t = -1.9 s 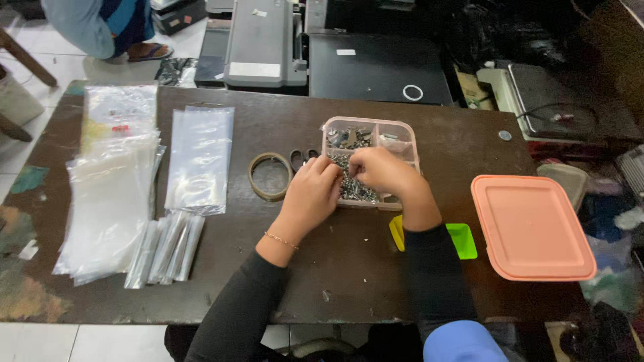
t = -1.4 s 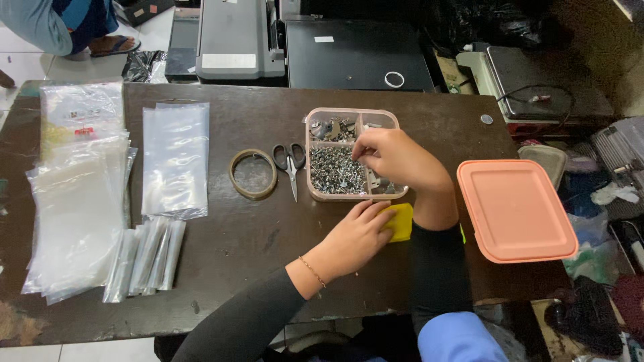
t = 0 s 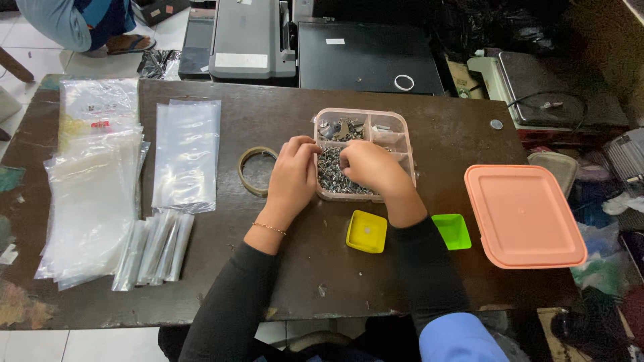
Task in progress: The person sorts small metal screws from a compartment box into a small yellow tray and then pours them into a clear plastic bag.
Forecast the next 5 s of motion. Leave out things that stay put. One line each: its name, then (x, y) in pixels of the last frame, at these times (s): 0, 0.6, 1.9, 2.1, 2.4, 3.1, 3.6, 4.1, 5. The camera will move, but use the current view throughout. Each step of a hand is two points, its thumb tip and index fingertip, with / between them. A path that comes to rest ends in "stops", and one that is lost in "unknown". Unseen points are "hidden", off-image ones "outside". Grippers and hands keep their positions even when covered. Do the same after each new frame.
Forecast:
small yellow tray: (366, 231) (366, 231) (356, 232) (353, 231) (351, 232) (338, 243) stops
left hand: (311, 158)/(318, 154) (303, 160)/(313, 149) (343, 267)/(346, 212) (337, 270)/(338, 213) (338, 263)/(336, 215) (313, 188)/(322, 169) (307, 180)/(317, 159) (310, 178)/(319, 162) (312, 179)/(321, 166)
right hand: (346, 170)/(350, 173) (343, 155)/(338, 153) (403, 147)/(394, 144) (399, 157)/(388, 155) (387, 169)/(378, 169) (353, 201)/(343, 211) (361, 207)/(355, 209) (370, 164)/(364, 164) (351, 172)/(350, 166)

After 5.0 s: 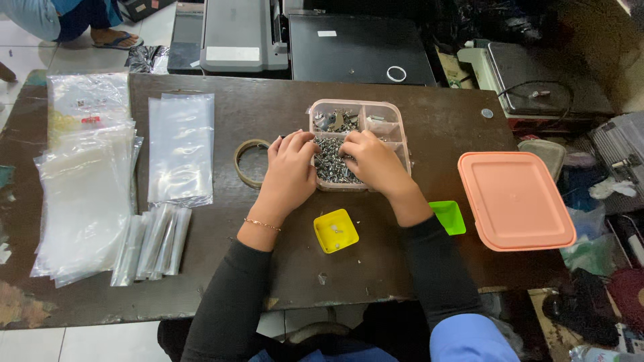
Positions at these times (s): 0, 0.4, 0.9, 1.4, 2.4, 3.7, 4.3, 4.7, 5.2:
left hand: (309, 170)/(317, 157) (311, 170)/(319, 158) (314, 170)/(320, 159) (339, 165)/(334, 162) (329, 223)/(327, 217) (322, 164)/(323, 161) stops
right hand: (347, 163)/(346, 157) (347, 161)/(350, 157) (355, 159)/(355, 156) (342, 165)/(342, 160) (358, 187)/(358, 184) (357, 161)/(356, 159) (353, 167)/(356, 163) (354, 161)/(357, 156) (352, 168)/(349, 167)

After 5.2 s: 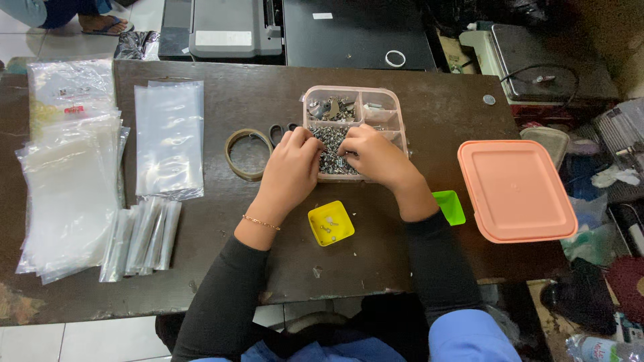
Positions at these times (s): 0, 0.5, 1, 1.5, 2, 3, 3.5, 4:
right hand: (347, 158)/(344, 157) (347, 152)/(345, 148) (352, 144)/(347, 139) (352, 157)/(352, 154) (350, 159)/(353, 155) (351, 149)/(350, 145) (355, 151)/(350, 151) (348, 155)/(346, 150)

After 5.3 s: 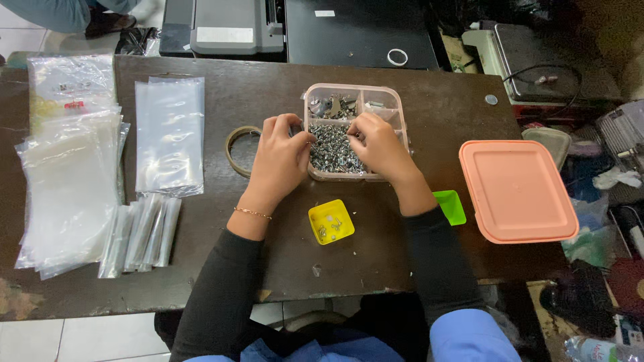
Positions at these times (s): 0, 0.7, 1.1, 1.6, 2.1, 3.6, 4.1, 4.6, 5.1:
small yellow tray: (331, 221) (331, 221) (331, 221) (331, 221) (331, 221) (330, 172) (320, 180) (309, 229) (306, 231)
left hand: (307, 147)/(309, 144) (307, 147)/(308, 142) (307, 144)/(307, 141) (310, 141)/(307, 141) (304, 135)/(303, 131) (316, 162)/(319, 147) (314, 161)/(322, 155) (321, 210)/(325, 203) (321, 212)/(324, 207)
right hand: (351, 138)/(352, 136) (358, 132)/(350, 128) (358, 130)/(352, 127) (354, 143)/(351, 141) (336, 197)/(336, 192) (342, 157)/(355, 159) (336, 149)/(357, 157) (331, 146)/(354, 159) (331, 146)/(353, 158)

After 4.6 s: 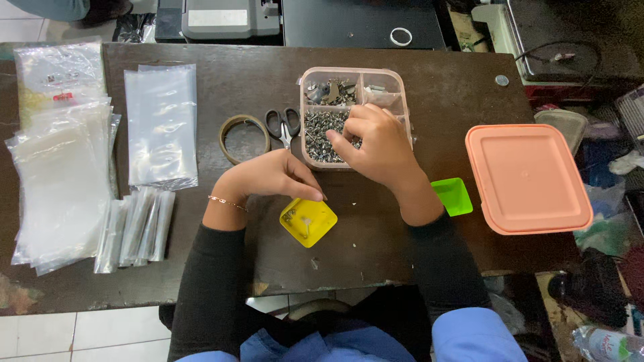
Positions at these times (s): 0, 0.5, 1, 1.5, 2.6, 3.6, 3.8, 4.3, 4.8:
left hand: (320, 201)/(324, 193) (320, 203)/(323, 197) (319, 204)/(324, 198) (318, 205)/(323, 198) (320, 185)/(318, 187) (291, 120)/(290, 135) (290, 117)/(288, 132) (285, 116)/(285, 123) (293, 124)/(295, 122)
right hand: (329, 133)/(355, 146) (329, 133)/(353, 145) (330, 133)/(352, 144) (339, 125)/(349, 137) (349, 137)/(347, 134) (330, 116)/(330, 113) (335, 137)/(330, 135) (345, 173)/(331, 175) (334, 120)/(332, 121)

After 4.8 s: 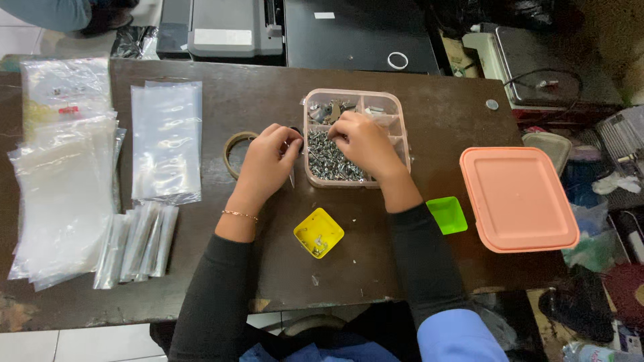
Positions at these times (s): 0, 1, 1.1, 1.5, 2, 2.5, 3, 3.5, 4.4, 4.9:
left hand: (297, 142)/(299, 141) (297, 142)/(298, 140) (297, 142)/(298, 140) (296, 141)/(297, 140) (295, 141)/(296, 139) (297, 143)/(297, 141) (296, 143)/(296, 141) (294, 141)/(296, 141) (308, 151)/(310, 146) (308, 151)/(309, 147)
right hand: (336, 139)/(333, 139) (325, 148)/(328, 146) (324, 147)/(327, 145) (323, 144)/(327, 143) (330, 147)/(328, 142) (328, 144)/(328, 143) (323, 144)/(330, 144) (334, 214)/(331, 213) (330, 151)/(327, 151) (329, 152)/(332, 150)

